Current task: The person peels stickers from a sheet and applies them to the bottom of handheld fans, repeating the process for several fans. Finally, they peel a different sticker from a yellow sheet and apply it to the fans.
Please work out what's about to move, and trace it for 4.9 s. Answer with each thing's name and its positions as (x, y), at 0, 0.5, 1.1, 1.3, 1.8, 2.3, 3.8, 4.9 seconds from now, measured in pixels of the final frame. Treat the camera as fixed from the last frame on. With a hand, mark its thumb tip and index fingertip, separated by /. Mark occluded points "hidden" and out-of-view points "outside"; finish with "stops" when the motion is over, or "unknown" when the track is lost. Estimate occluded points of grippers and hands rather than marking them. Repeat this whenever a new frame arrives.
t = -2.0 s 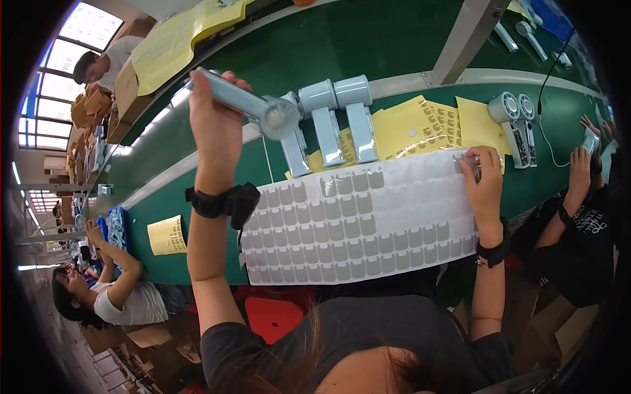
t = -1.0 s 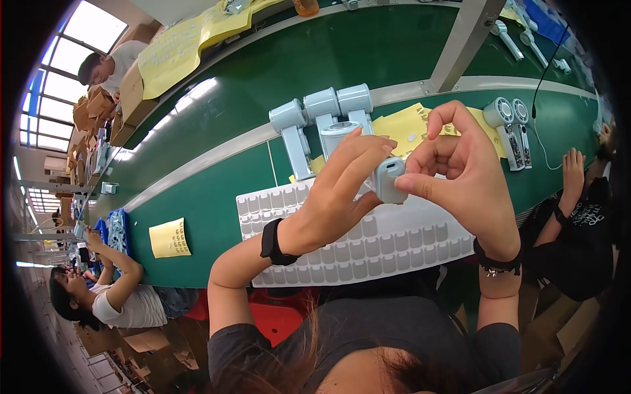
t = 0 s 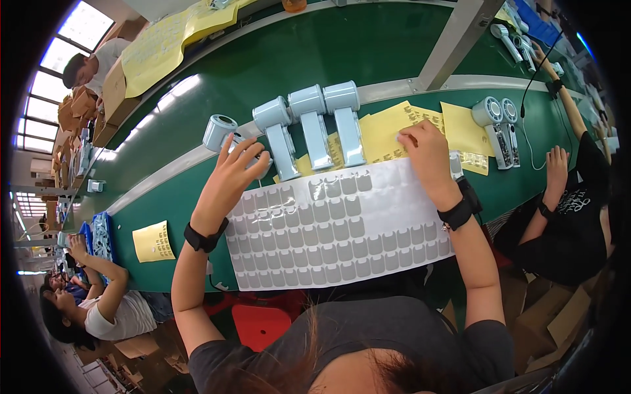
light blue handheld fan: (346, 120) (346, 120) (346, 120) (346, 120) (346, 120) (346, 120) (355, 60) (401, 48)
left hand: (248, 172)/(267, 156) (351, 197)/(359, 169) (399, 199)/(391, 163) (396, 197)/(385, 161) (394, 195)/(378, 164) (320, 146)/(339, 125) (322, 67)/(347, 58) (295, 151)/(319, 140)
right hand: (405, 136)/(407, 135) (416, 128)/(421, 126) (413, 148)/(416, 145) (415, 144)/(419, 141) (415, 148)/(418, 145) (376, 149)/(379, 150) (404, 150)/(409, 146) (408, 150)/(411, 147)

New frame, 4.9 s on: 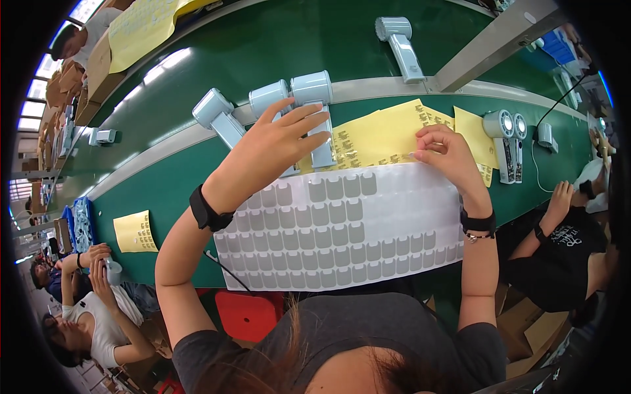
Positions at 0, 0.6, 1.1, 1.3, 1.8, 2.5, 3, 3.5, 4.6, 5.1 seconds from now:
light blue handheld fan: (221, 118) (221, 118) (221, 118) (221, 118) (221, 118) (221, 118) (221, 118) (221, 118) (221, 124) (275, 38)
light blue handheld fan: (315, 114) (316, 118) (330, 84) (333, 48) (497, 56) stops
light blue handheld fan: (271, 102) (271, 102) (271, 102) (271, 102) (271, 102) (297, 115) (297, 64) (361, 15) stops
left hand: (294, 143)/(323, 133) (299, 132)/(330, 126) (325, 95)/(339, 89) (327, 56)/(343, 54) (267, 108)/(301, 97) (286, 122)/(310, 111) (287, 69)/(314, 64) (319, 138)/(332, 126) (225, 137)/(242, 118) (274, 46)/(285, 42)
right hand: (415, 153)/(418, 149) (331, 146)/(335, 143) (408, 125)/(416, 122) (409, 144)/(414, 140) (400, 157)/(405, 152) (317, 143)/(323, 141) (383, 121)/(390, 121) (350, 128)/(358, 125) (254, 139)/(259, 130) (356, 108)/(363, 105)

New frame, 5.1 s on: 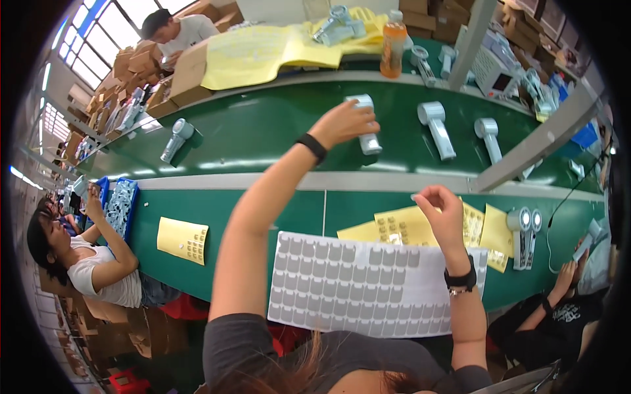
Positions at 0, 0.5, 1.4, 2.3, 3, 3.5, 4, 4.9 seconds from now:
light blue handheld fan: (365, 123) (481, 142) stops
light blue handheld fan: (177, 140) (177, 140) (177, 140) (177, 140) (177, 140) (177, 140) (177, 140) (308, 172)
left hand: (358, 127)/(367, 126) (286, 54)/(287, 47) (273, 58)/(272, 59) (416, 221)/(412, 212) (411, 212)/(407, 208) (418, 206)/(414, 205) (290, 154)/(283, 139) (313, 181)/(311, 170)
right hand: (414, 197)/(420, 196) (420, 201)/(428, 202) (414, 209)/(421, 209) (463, 189)/(467, 189) (438, 207)/(443, 208) (425, 207)/(427, 209) (402, 216)/(406, 215) (423, 218)/(421, 220)

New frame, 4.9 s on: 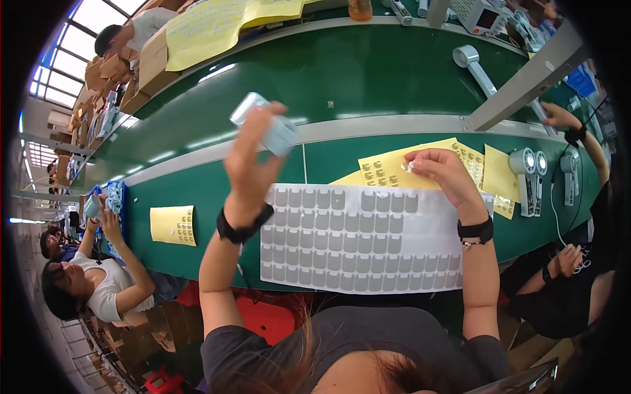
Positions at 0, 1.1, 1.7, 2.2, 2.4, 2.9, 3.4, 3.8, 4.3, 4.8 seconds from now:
light blue handheld fan: (264, 124) (362, 211) (360, 210) (361, 210) (362, 209) (359, 213) (361, 213) (362, 213) (377, 191) (358, 65)
gray sticker: hidden hidden hidden (426, 206) (426, 206) (412, 240) (379, 228) (377, 227) hidden hidden
left hand: (281, 136)/(275, 123) (355, 251)/(386, 222) (354, 253)/(388, 237) (355, 256)/(383, 243) (357, 254)/(383, 240) (354, 228)/(376, 200) unknown
right hand: (416, 161)/(414, 164) (382, 246)/(388, 243) (426, 167)/(429, 164) (417, 199)/(421, 194) (419, 197)/(424, 195) (415, 230)/(430, 221) (383, 224)/(415, 193) (381, 223)/(413, 194) (390, 235)/(396, 193) (427, 198)/(431, 185)

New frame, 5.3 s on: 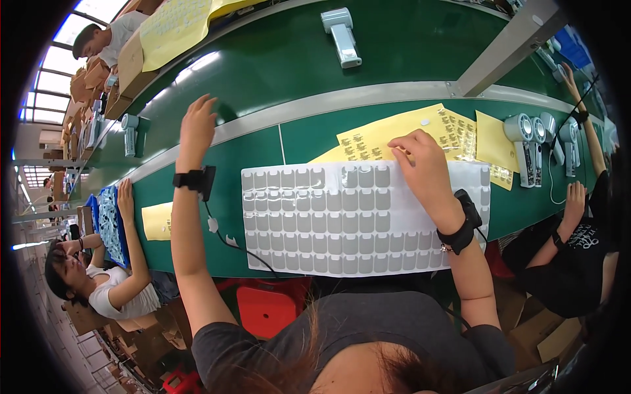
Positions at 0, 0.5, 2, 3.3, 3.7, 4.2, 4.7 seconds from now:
light blue handheld fan: (130, 134) (130, 134) (188, 113) (363, 206) (362, 206) (340, 208) (341, 207)
left hand: (211, 115)/(214, 97) (156, 143)/(147, 141) (210, 110)/(184, 96) (352, 238)/(379, 221) (362, 248)/(389, 231) (350, 235)/(354, 211) (349, 233)/(349, 205)
right hand: (396, 152)/(393, 145) (411, 146)/(417, 145) (399, 138)/(400, 141) (384, 245)/(390, 241) (418, 145)/(421, 140) (400, 196)/(399, 190) (390, 199)/(392, 194)

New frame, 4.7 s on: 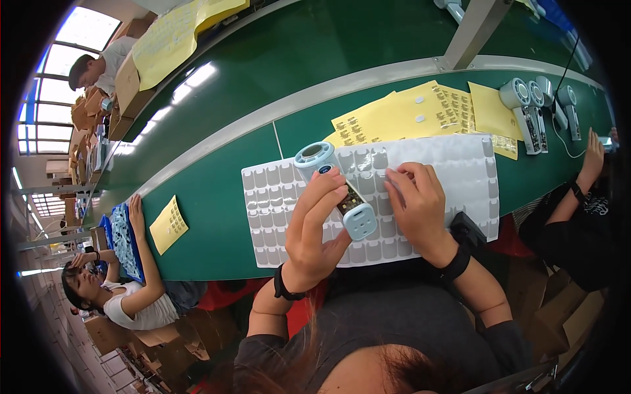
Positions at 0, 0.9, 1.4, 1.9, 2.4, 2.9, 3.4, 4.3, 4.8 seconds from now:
light blue handheld fan: (337, 189) (337, 193) (336, 191) (335, 191) (339, 195) (371, 126) (335, 18) (402, 11) (402, 11)
gray sticker: (393, 182) (371, 218) (368, 217) (368, 217) (358, 209) hidden hidden hidden hidden
left hand: (352, 218)/(344, 186) (355, 216)/(353, 180) (354, 217)/(351, 181) (354, 217)/(350, 181) (347, 210)/(344, 175) (323, 152)/(348, 114) (328, 40)/(360, 37) (372, 150)/(391, 134) (395, 157)/(387, 141)
right hand: (393, 182)/(395, 176) (374, 225)/(389, 200) (371, 221)/(400, 193) (371, 221)/(403, 193) (387, 165)/(414, 146) (434, 159)/(433, 161) (469, 190)/(472, 187) (513, 137)/(504, 146) (428, 111)/(422, 111)

